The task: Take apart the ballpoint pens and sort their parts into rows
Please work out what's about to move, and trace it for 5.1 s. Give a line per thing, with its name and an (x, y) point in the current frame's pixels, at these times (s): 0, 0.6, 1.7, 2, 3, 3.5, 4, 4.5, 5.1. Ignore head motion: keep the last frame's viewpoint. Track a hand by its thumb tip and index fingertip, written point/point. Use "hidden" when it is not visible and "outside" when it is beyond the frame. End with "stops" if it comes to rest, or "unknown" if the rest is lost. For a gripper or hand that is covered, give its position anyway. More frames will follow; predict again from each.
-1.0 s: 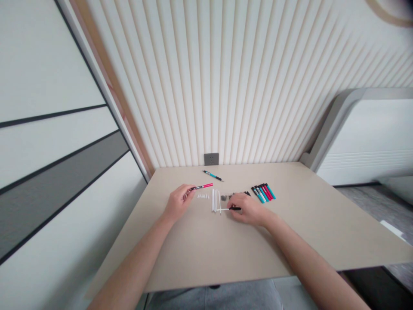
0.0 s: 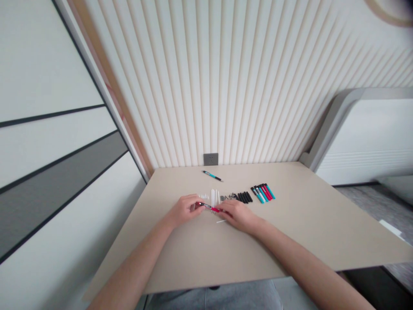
red pen barrel: (210, 208) (212, 206) (193, 185) (194, 186) (208, 197) (239, 181) (276, 188) (274, 190) (272, 190)
left hand: (204, 207)/(205, 207) (204, 206)/(206, 204) (188, 188)/(188, 187) (189, 189)/(189, 188) (202, 196)/(203, 196) (206, 200)/(209, 190) (209, 198)/(214, 191) (209, 198)/(212, 196) (209, 198)/(211, 194)
right hand: (220, 214)/(214, 211) (220, 213)/(214, 210) (211, 198)/(210, 197) (210, 200)/(212, 200) (212, 202)/(209, 198) (243, 186)/(242, 186) (279, 192)/(278, 190) (275, 190)/(273, 192) (274, 190)/(273, 192)

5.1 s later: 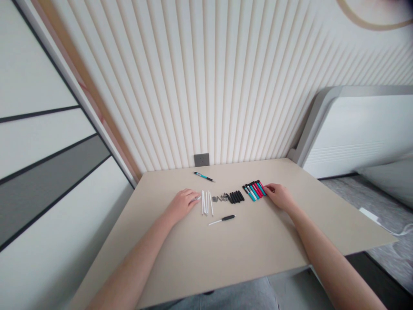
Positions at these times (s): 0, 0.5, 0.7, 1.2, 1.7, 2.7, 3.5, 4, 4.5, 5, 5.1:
black pen grip: (228, 218) (228, 218) (228, 218) (228, 218) (228, 218) (227, 219) (220, 205) (226, 207) stops
white ink refill: (216, 222) (216, 222) (216, 222) (216, 222) (216, 222) (214, 222) (209, 202) (210, 200) (211, 200) (217, 198) (216, 199)
left hand: (200, 200)/(202, 197) (194, 202)/(197, 194) (194, 202)/(198, 197) (196, 201)/(199, 196) (199, 200)/(200, 200) (199, 203)/(199, 200) (200, 203)/(201, 203) (195, 199)/(197, 199) (196, 200)/(198, 199) (203, 210)/(207, 200) (205, 216)/(211, 208)
right hand: (265, 188)/(263, 189) (265, 189)/(263, 190) (265, 189)/(263, 190) (265, 189)/(263, 190) (264, 189)/(263, 189) (227, 221)/(223, 217) (216, 207)/(214, 208) (221, 209)/(218, 211) (221, 205)/(216, 204) (222, 203)/(225, 211) (222, 204)/(226, 212)

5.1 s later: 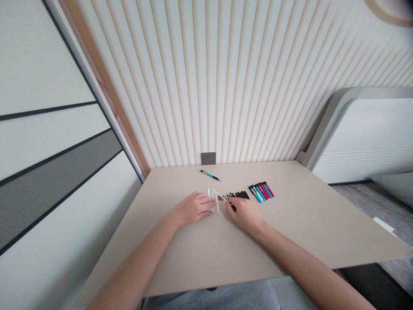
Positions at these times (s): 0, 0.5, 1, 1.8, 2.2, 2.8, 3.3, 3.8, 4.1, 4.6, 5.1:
black pen grip: (232, 206) hidden hidden (229, 211) (231, 207) (230, 208) (231, 207) (230, 207) (231, 207) (256, 187) (249, 195)
left hand: (211, 213)/(217, 206) (214, 215)/(215, 211) (215, 216)/(217, 209) (218, 216)/(218, 208) (217, 214)/(216, 207) (218, 210)/(217, 210) (215, 207)/(214, 208) (217, 198)/(212, 201) (217, 200)/(213, 202) (215, 204)/(218, 200) (215, 205)/(218, 200)
right hand: (228, 202)/(232, 211) (221, 209)/(225, 214) (220, 211)/(224, 215) (222, 211)/(221, 213) (224, 207)/(221, 209) (220, 209)/(217, 204) (224, 207)/(221, 209) (224, 207)/(221, 208) (224, 206)/(221, 208) (252, 187)/(249, 182) (251, 190)/(249, 191)

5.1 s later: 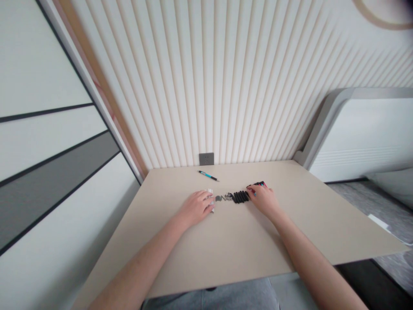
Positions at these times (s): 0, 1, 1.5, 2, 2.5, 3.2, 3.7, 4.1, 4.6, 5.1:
teal pen barrel: (206, 175) (206, 175) (203, 176) (210, 195) (211, 197) (208, 195) (208, 195) (207, 193) (204, 190) (205, 190)
black pen grip with refill: (214, 178) (214, 178) (213, 177) (221, 195) (222, 196) (220, 193) (220, 192) (218, 190) (215, 187) (215, 187)
small metal pen tip: hidden hidden hidden hidden hidden (227, 192) (228, 191) (233, 185) (226, 185) hidden
left hand: (214, 206)/(216, 201) (208, 201)/(210, 197) (186, 188)/(189, 181) (203, 199)/(205, 195) (202, 200)/(206, 198) (201, 198)/(203, 197) (200, 198)/(204, 197) (199, 196)/(202, 196) stops
right hand: (249, 190)/(248, 191) (239, 183)/(236, 181) (217, 180)/(217, 174) (227, 195)/(224, 196) (229, 194)/(227, 200) (227, 195)/(226, 193) (229, 193)/(227, 192) (234, 186)/(232, 187) (229, 188)/(225, 187) (230, 190)/(224, 192)

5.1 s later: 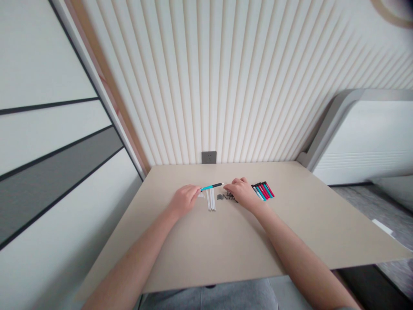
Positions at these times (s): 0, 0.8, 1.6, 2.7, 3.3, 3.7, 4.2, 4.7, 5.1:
teal pen barrel: (206, 188) (209, 192) (211, 195) (213, 197) (212, 196) (212, 197) (212, 198) (212, 198) (204, 188)
black pen grip with refill: (217, 185) (220, 190) (224, 195) (225, 197) (225, 197) (225, 198) (227, 200) (228, 201) (234, 197)
left hand: (199, 192)/(202, 192) (202, 195)/(205, 194) (204, 198)/(204, 195) (204, 199)/(201, 202) (203, 198)/(200, 200) (203, 199)/(201, 200) (204, 200)/(201, 200) (203, 199)/(202, 200) (197, 191)/(197, 192)
right hand: (232, 189)/(225, 190) (229, 191)/(224, 188) (229, 193)/(230, 205) (226, 200)/(226, 200) (226, 199)/(223, 194) (223, 201)/(220, 198) (223, 201)/(220, 200) (223, 202)/(218, 199) (229, 198)/(227, 200)

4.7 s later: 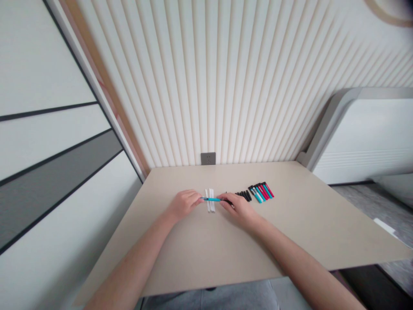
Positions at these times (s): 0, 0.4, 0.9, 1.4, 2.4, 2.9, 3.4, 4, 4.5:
teal pen barrel: (212, 200) (204, 190) (206, 193) (212, 202) (205, 196) (199, 187) (196, 184) (191, 186) (190, 187)
black pen grip with refill: (228, 202) (234, 199) (226, 219) stops
left hand: (203, 201)/(201, 202) (196, 193)/(197, 194) (199, 196)/(199, 196) (205, 203)/(205, 201) (200, 195)/(200, 194) (194, 189)/(194, 187) (193, 188)/(192, 184) (187, 185)/(190, 180) (186, 186)/(190, 180)
right hand: (222, 203)/(218, 200) (228, 199)/(226, 202) (221, 223)/(220, 223) (219, 208)/(214, 206) (223, 204)/(226, 210) (224, 207)/(220, 206) (221, 210)/(217, 207) (219, 213)/(218, 211) (218, 212)/(217, 210)

